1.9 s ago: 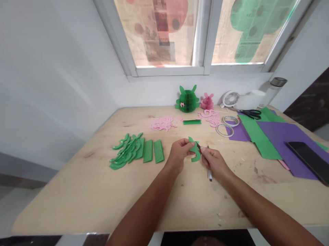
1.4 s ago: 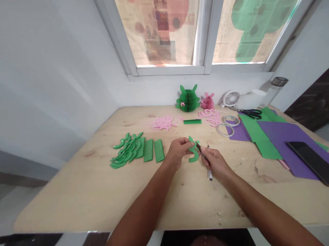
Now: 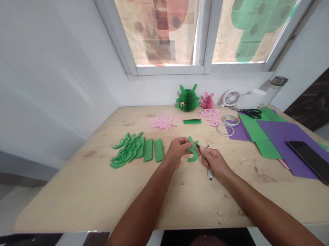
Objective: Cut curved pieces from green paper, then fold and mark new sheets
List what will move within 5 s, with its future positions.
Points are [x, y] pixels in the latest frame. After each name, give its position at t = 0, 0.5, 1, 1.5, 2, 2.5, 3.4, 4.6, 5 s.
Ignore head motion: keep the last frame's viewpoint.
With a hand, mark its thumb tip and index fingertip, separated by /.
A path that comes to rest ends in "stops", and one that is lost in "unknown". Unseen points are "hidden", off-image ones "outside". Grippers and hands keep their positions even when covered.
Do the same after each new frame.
wavy green paper cutout: [193, 150] [193, 150] [194, 151] [194, 151] [194, 151] [194, 151] [198, 158] [205, 146] [205, 146]
blue thread snips: [199, 148] [199, 148] [199, 148] [199, 148] [199, 148] [199, 147] [209, 145] [222, 138] [222, 138]
left hand: [197, 144]/[190, 146] [197, 144]/[191, 146] [198, 145]/[191, 147] [197, 145]/[191, 148] [198, 146]/[191, 148] [198, 146]/[191, 148] [204, 153]/[199, 155] [200, 150]/[196, 143] [198, 146]/[195, 142]
right hand: [200, 147]/[206, 163] [200, 147]/[206, 163] [200, 147]/[202, 161] [200, 148]/[201, 160] [199, 147]/[199, 159] [200, 147]/[200, 160] [201, 148]/[202, 150] [214, 139]/[215, 143] [214, 139]/[215, 143]

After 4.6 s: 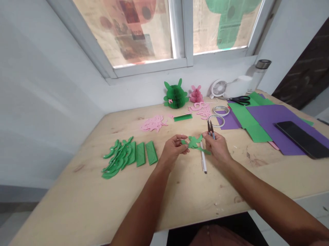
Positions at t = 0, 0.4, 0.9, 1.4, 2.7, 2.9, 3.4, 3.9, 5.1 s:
wavy green paper cutout: [192, 142] [192, 142] [191, 142] [191, 141] [176, 135] [166, 136] [174, 138] stops
green paper offcut scraps: [205, 150] [204, 150] [204, 150] [204, 150] [198, 147] [198, 147] [198, 147] [201, 146] hidden
blue thread snips: [211, 131] [211, 130] [211, 131] [211, 130] [214, 128] [215, 127] [216, 127] [217, 128] [250, 120]
left hand: [190, 146]/[187, 139] [188, 142]/[185, 139] [184, 137]/[184, 140] [184, 136]/[185, 139] [170, 137]/[170, 135] [160, 138]/[160, 133] [185, 146]/[187, 143] [192, 145]/[193, 147] [215, 142]/[217, 141]
right hand: [202, 133]/[205, 136] [202, 132]/[205, 136] [202, 133]/[205, 136] [202, 133]/[204, 137] [207, 130]/[206, 134] [208, 130]/[207, 133] [210, 130]/[208, 133] [210, 131]/[208, 134] [241, 121]/[235, 124]

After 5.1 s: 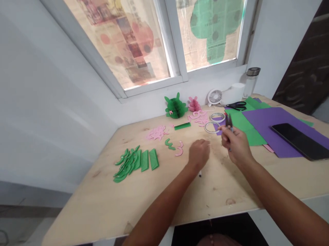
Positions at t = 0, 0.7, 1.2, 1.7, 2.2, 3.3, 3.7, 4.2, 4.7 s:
green paper offcut scraps: hidden [237, 151] [222, 150] [232, 155] stops
blue thread snips: [229, 125] [213, 137] [225, 128] [214, 136] [206, 142] [212, 145] stops
large notched green paper sheet: [246, 127] [246, 127] [246, 127] [246, 127] [246, 127] [239, 122] [238, 120] [240, 118] [242, 116]
left hand: [208, 147]/[211, 146] [191, 147]/[192, 148] [217, 155]/[224, 153] [182, 152]/[181, 146] [183, 154]/[183, 146] [189, 154]/[190, 147] stops
right hand: [220, 127]/[219, 130] [207, 139]/[207, 141] [219, 130]/[217, 132] [210, 138]/[208, 141] [209, 147]/[206, 141] [243, 139]/[249, 132] [246, 136]/[242, 132] [255, 128]/[256, 128] [259, 128]/[257, 128]

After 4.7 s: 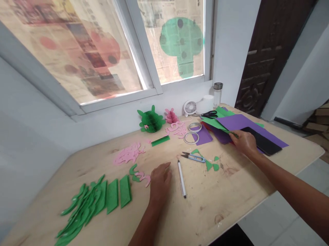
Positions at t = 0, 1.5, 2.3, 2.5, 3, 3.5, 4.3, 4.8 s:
black smartphone: [263, 142] [247, 138] [270, 132] [272, 131] [282, 135] stops
large notched green paper sheet: [216, 124] [215, 137] [215, 137] [215, 137] [215, 137] [215, 137] [217, 142] [200, 158]
left hand: [169, 172]/[171, 164] [169, 171]/[168, 165] [169, 171]/[169, 166] [169, 171]/[169, 166] [169, 171]/[168, 166] [204, 146]/[199, 142] [202, 142]/[200, 139] unknown
right hand: [231, 133]/[230, 133] [247, 146]/[249, 135] [270, 137]/[273, 129] [271, 137]/[275, 129] [233, 140]/[231, 132] [229, 139]/[229, 134] [232, 136]/[231, 133] [232, 135]/[230, 130]

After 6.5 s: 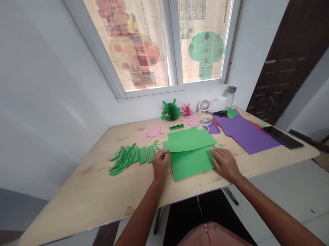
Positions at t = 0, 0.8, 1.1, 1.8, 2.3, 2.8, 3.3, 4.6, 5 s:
large notched green paper sheet: [190, 150] [189, 151] [189, 157] [190, 157] [193, 160] [193, 163] [193, 162] [195, 156] [195, 156]
folded green paper strip: [151, 154] [151, 154] [151, 154] [151, 154] [151, 154] [151, 154] [151, 152] [183, 169] [179, 166]
left hand: [167, 154]/[169, 150] [163, 168]/[164, 164] [157, 191]/[159, 189] [160, 197]/[165, 187] [162, 197]/[169, 194] [154, 166]/[152, 159] [148, 159]/[151, 156] [184, 186]/[177, 173] [163, 185]/[166, 177]
right hand: [214, 159]/[209, 153] [217, 158]/[215, 145] [220, 164]/[215, 162] [224, 174]/[220, 172] [230, 178]/[224, 173] [230, 179]/[223, 173] [230, 179]/[223, 173] [179, 172]/[177, 170] [181, 167]/[185, 173]

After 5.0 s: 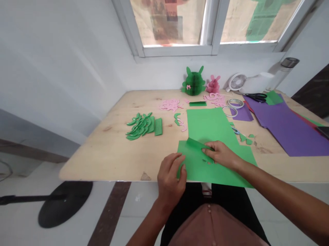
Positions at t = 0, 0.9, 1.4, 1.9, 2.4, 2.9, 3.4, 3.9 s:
folded green paper strip: [199, 149] [189, 148] [188, 146] [186, 145] [186, 147] stops
left hand: [182, 166]/[186, 159] [182, 154]/[185, 153] [182, 153]/[186, 151] [181, 153]/[185, 150] [179, 153]/[183, 152] stops
right hand: [202, 151]/[206, 158] [198, 145]/[196, 143] [194, 155]/[191, 152] [194, 150]/[192, 152] [193, 156]/[191, 153] [195, 154]/[192, 153] stops

